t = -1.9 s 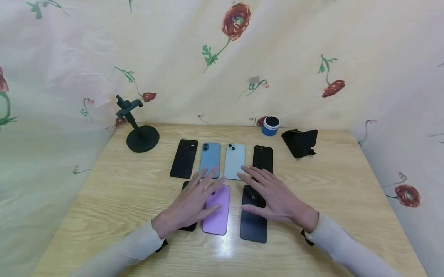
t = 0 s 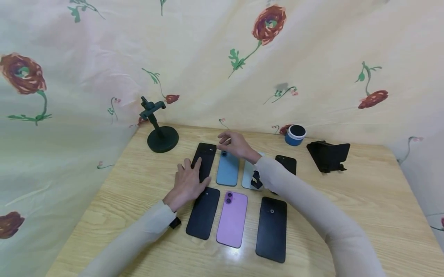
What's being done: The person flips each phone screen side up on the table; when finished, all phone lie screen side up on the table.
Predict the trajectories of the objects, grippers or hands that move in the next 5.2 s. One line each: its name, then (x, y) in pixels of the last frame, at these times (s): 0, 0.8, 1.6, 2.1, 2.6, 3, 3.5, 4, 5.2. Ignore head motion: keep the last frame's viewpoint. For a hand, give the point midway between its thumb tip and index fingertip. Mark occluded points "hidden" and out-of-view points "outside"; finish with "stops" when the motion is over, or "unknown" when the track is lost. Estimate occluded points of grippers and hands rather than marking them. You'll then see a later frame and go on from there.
left hand: (212, 167) (213, 168) (213, 166) (210, 163) (207, 161) (204, 160) (200, 159) (195, 161) (196, 166)
right hand: (225, 142) (222, 145) (219, 145) (218, 140) (216, 140) (213, 148) (212, 154) (212, 158) (214, 161)

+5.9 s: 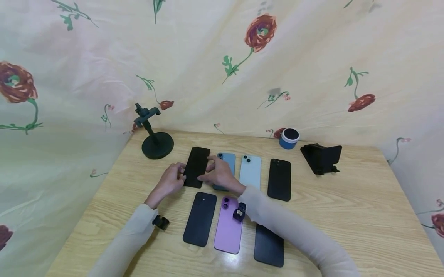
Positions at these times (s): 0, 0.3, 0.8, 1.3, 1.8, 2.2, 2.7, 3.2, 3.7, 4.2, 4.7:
left hand: (192, 171) (194, 169) (208, 167) (221, 170) (230, 174) (234, 176) stops
right hand: (211, 167) (216, 165) (229, 162) (238, 162) (242, 163) (241, 164) (240, 160) stops

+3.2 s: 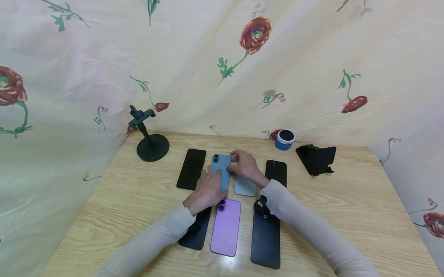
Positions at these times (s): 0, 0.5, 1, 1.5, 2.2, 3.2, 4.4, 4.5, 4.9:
left hand: (231, 181) (233, 180) (232, 180) (232, 178) (233, 176) (232, 173) (220, 170) stops
right hand: (236, 160) (235, 160) (235, 160) (235, 160) (238, 157) (238, 155) (232, 167) stops

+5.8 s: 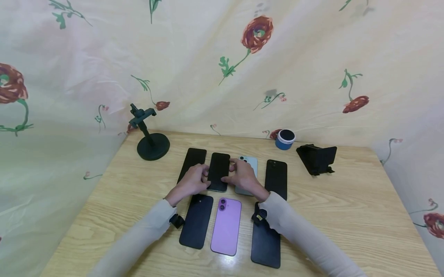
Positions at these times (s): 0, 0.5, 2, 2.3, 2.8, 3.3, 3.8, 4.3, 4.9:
left hand: (217, 176) (218, 175) (247, 173) (251, 176) (259, 180) (263, 183) stops
right hand: (233, 169) (233, 169) (256, 168) (260, 168) (266, 164) (265, 162) stops

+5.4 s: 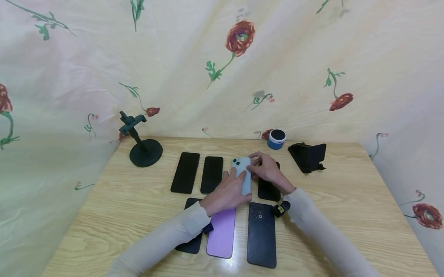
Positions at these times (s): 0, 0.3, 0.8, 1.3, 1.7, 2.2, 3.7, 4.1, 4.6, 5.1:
left hand: (256, 183) (256, 181) (254, 179) (254, 176) (253, 175) (250, 174) (240, 179) (242, 182) stops
right hand: (256, 161) (256, 161) (257, 158) (256, 159) (253, 162) (253, 167) (253, 171) (253, 172) (254, 171) (257, 171)

